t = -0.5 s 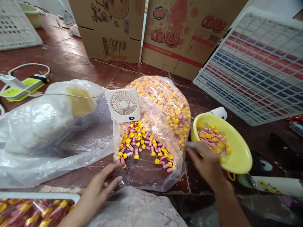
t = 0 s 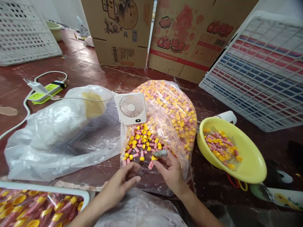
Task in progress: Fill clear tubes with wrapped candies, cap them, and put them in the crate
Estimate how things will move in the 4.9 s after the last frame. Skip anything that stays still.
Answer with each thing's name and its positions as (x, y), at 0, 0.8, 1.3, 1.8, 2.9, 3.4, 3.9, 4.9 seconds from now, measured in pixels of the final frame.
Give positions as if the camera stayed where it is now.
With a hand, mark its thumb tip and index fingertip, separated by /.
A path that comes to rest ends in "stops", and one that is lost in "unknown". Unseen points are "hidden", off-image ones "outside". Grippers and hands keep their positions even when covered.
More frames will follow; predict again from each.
small white fan: (131, 108) (131, 108) (131, 108) (131, 108) (131, 108) (129, 111) (131, 113) (127, 69)
white plastic bag of clear tubes: (66, 134) (66, 134) (66, 134) (66, 134) (66, 134) (66, 134) (66, 134) (35, 142)
pink candy with yellow cap: (152, 162) (120, 152) (106, 126) (99, 156) (124, 170) hidden hidden hidden
clear plastic tube: (135, 173) (119, 157) (110, 159) (99, 161) (124, 174) hidden hidden hidden
left hand: (142, 176)/(142, 174) (129, 153)/(126, 153) (102, 127)/(110, 126) (115, 156)/(116, 151) (140, 170)/(141, 169) unknown
right hand: (154, 161)/(154, 157) (140, 175)/(144, 151) (163, 162)/(161, 162) (159, 157)/(156, 155) (128, 186)/(132, 163) (138, 115)/(137, 112) (136, 94)/(138, 99) (138, 50)/(140, 48)

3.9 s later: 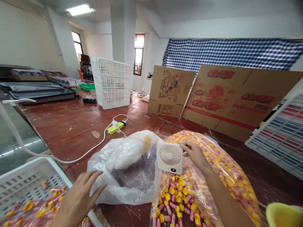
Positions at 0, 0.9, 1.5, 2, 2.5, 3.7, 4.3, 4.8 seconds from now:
small white fan: (170, 158) (175, 123) (162, 131) (154, 136) stops
white plastic bag of clear tubes: (125, 167) (117, 162) (120, 162) (123, 161) (150, 178) (207, 225) (206, 211) (202, 213)
left hand: (105, 184)/(104, 173) (103, 148)/(101, 149) unknown
right hand: (180, 144)/(180, 148) (187, 116)/(186, 113) unknown

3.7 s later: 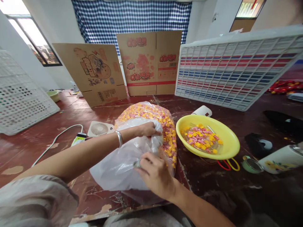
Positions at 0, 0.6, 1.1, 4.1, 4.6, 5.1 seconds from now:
white plastic bag of clear tubes: (125, 158) (127, 151) (126, 154) (142, 122) (145, 127) (149, 133)
left hand: (163, 136)/(154, 136) (111, 187)/(106, 196) (89, 150)/(89, 150) unknown
right hand: (138, 165)/(140, 169) (152, 140)/(156, 141) (141, 134)/(148, 137) (168, 136)/(165, 134) unknown

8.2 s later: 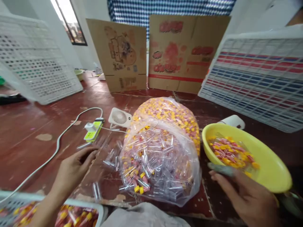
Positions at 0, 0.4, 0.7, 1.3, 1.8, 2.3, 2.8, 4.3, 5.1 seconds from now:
pink candy with yellow cap: hidden hidden hidden hidden (142, 191) (145, 179) (125, 190) (106, 202) (110, 204)
pink candy with yellow cap: hidden hidden hidden hidden hidden hidden hidden (132, 188) (123, 196)
clear plastic tube: hidden hidden hidden hidden hidden (125, 194) (120, 205) (118, 195) (116, 196)
left hand: (97, 152)/(97, 150) (99, 170)/(101, 170) (115, 185)/(117, 186) (124, 187)/(123, 179) (125, 188)/(124, 183) (120, 199)/(121, 191) (131, 205)/(131, 201) (118, 195)/(120, 190) (123, 197)/(126, 195)
right hand: (215, 177)/(216, 174) (160, 159)/(166, 167) (148, 181)/(147, 184) (142, 191)/(142, 193) (145, 192)/(144, 192) (145, 183)/(148, 182) (130, 191)/(126, 187) (141, 181)/(139, 184) (125, 190)/(140, 191)

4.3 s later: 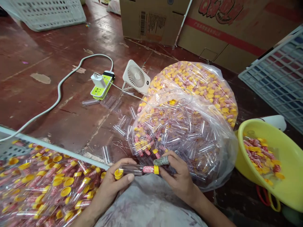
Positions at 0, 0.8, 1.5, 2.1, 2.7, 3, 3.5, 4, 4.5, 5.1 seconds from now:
pink candy with yellow cap: (119, 174) (124, 179) hidden hidden hidden hidden hidden hidden hidden hidden
pink candy with yellow cap: (151, 170) (140, 174) hidden hidden hidden hidden hidden hidden hidden hidden
pink candy with yellow cap: hidden hidden hidden (155, 151) (155, 159) (160, 157) (145, 166) (141, 172) (133, 176) (125, 172)
clear plastic tube: hidden hidden hidden hidden (136, 168) (135, 168) (143, 172) (137, 176) (131, 178) (124, 180)
pink candy with yellow cap: hidden hidden hidden hidden hidden hidden hidden hidden (145, 147) (137, 167)
left hand: (134, 172)/(134, 164) (140, 177)/(140, 171) (80, 179)/(87, 171) (145, 170)/(152, 165) (137, 171)/(140, 165) (140, 171)/(140, 165) (147, 172)/(147, 169) (145, 175)/(153, 165) (123, 177)/(132, 175) (137, 176)/(140, 167)
right hand: (162, 166)/(160, 169) (143, 170)/(158, 174) (164, 164)/(165, 169) (159, 157)/(159, 158) (160, 162)/(160, 162) (161, 162)/(163, 164) (147, 177)/(146, 166) (150, 174)/(155, 162) (145, 156)/(144, 156) (134, 188)/(137, 165)

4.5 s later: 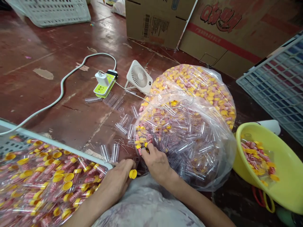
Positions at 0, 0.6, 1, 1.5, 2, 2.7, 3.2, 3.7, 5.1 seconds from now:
pink candy with yellow cap: (133, 174) (127, 170) (123, 166) (75, 180) hidden hidden hidden hidden hidden
clear plastic tube: (133, 175) (126, 177) (124, 172) (73, 186) hidden hidden hidden hidden hidden
pink candy with yellow cap: (146, 146) (139, 164) (135, 164) (94, 177) hidden hidden hidden hidden hidden
clear plastic tube: hidden (138, 171) (136, 170) (90, 185) hidden hidden hidden hidden hidden
pink candy with yellow cap: hidden hidden hidden hidden hidden (141, 140) (142, 145) (133, 161) (117, 171)
clear plastic tube: hidden hidden hidden hidden hidden hidden (123, 165) (132, 169) (113, 175)
left hand: (124, 175)/(133, 173) (139, 174)/(141, 165) (136, 170)/(139, 163) (89, 185)/(97, 172) (60, 174)/(56, 171) (124, 159)/(129, 157) (127, 168)/(130, 161) (136, 168)/(140, 165) (127, 169)/(130, 163)
right hand: (146, 154)/(145, 155) (136, 185)/(139, 162) (135, 190)/(136, 158) (157, 154)/(156, 156) (146, 153)/(142, 157) (142, 151)/(138, 150) (141, 148)/(142, 150) (129, 179)/(133, 160) (142, 150)/(141, 157)

